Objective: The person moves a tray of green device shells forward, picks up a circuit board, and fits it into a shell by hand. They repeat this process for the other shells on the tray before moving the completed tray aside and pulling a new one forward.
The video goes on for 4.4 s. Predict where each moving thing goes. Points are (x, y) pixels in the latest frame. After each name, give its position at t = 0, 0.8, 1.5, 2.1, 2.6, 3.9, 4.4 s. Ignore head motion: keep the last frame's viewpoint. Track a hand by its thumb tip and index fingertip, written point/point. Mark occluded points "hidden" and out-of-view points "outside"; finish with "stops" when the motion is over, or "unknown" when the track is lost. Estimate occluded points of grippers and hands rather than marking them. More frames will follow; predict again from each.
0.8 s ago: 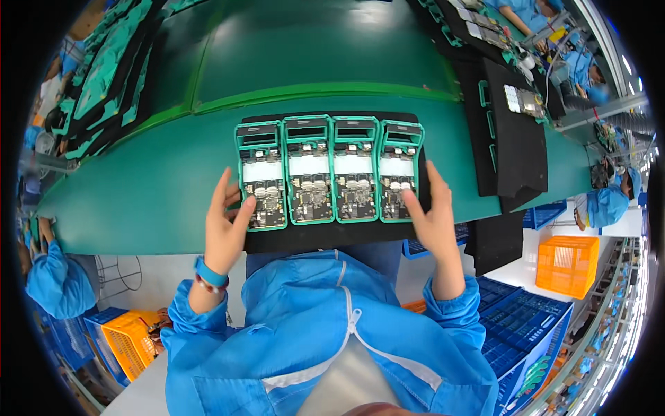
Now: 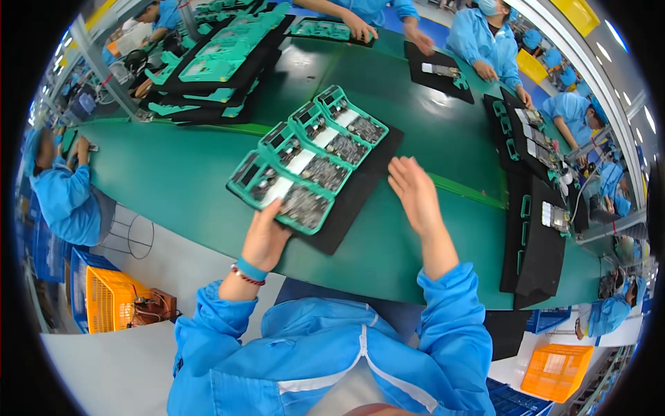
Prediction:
black tray of green shells with circuit boards: (317, 166) (330, 105) stops
black tray of empty green shells: (229, 47) (229, 47) (242, 44) (289, 80) (406, 235) (376, 246) (368, 243)
left hand: (274, 201)/(281, 186) (226, 127)/(229, 129) (199, 83)/(210, 74) (229, 155)/(227, 149) (362, 306)/(353, 275) (308, 217)/(309, 194) (308, 221)/(311, 194)
right hand: (412, 163)/(399, 158) (377, 238)/(376, 233) (380, 236)/(379, 231) (364, 251)/(384, 220) (406, 306)/(455, 274) (462, 227)/(470, 221) (502, 227)/(512, 221)

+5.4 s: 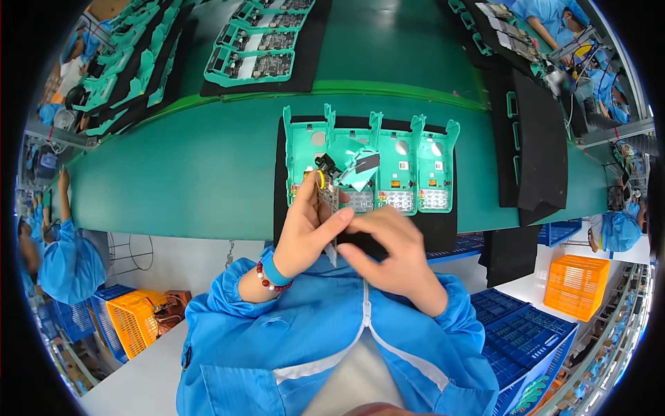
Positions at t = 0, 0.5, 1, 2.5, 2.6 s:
circuit board with attached green part: (332, 198) (348, 224) (355, 231) (376, 230) (376, 230)
left hand: (349, 217)/(330, 167) (360, 254)/(343, 187) (365, 259)/(361, 203) (344, 248)/(343, 237) (344, 249)/(343, 236)
right hand: (352, 243)/(359, 219) (368, 231)/(375, 200) (380, 216)/(380, 212) (348, 239)/(365, 216) (348, 240)/(366, 217)

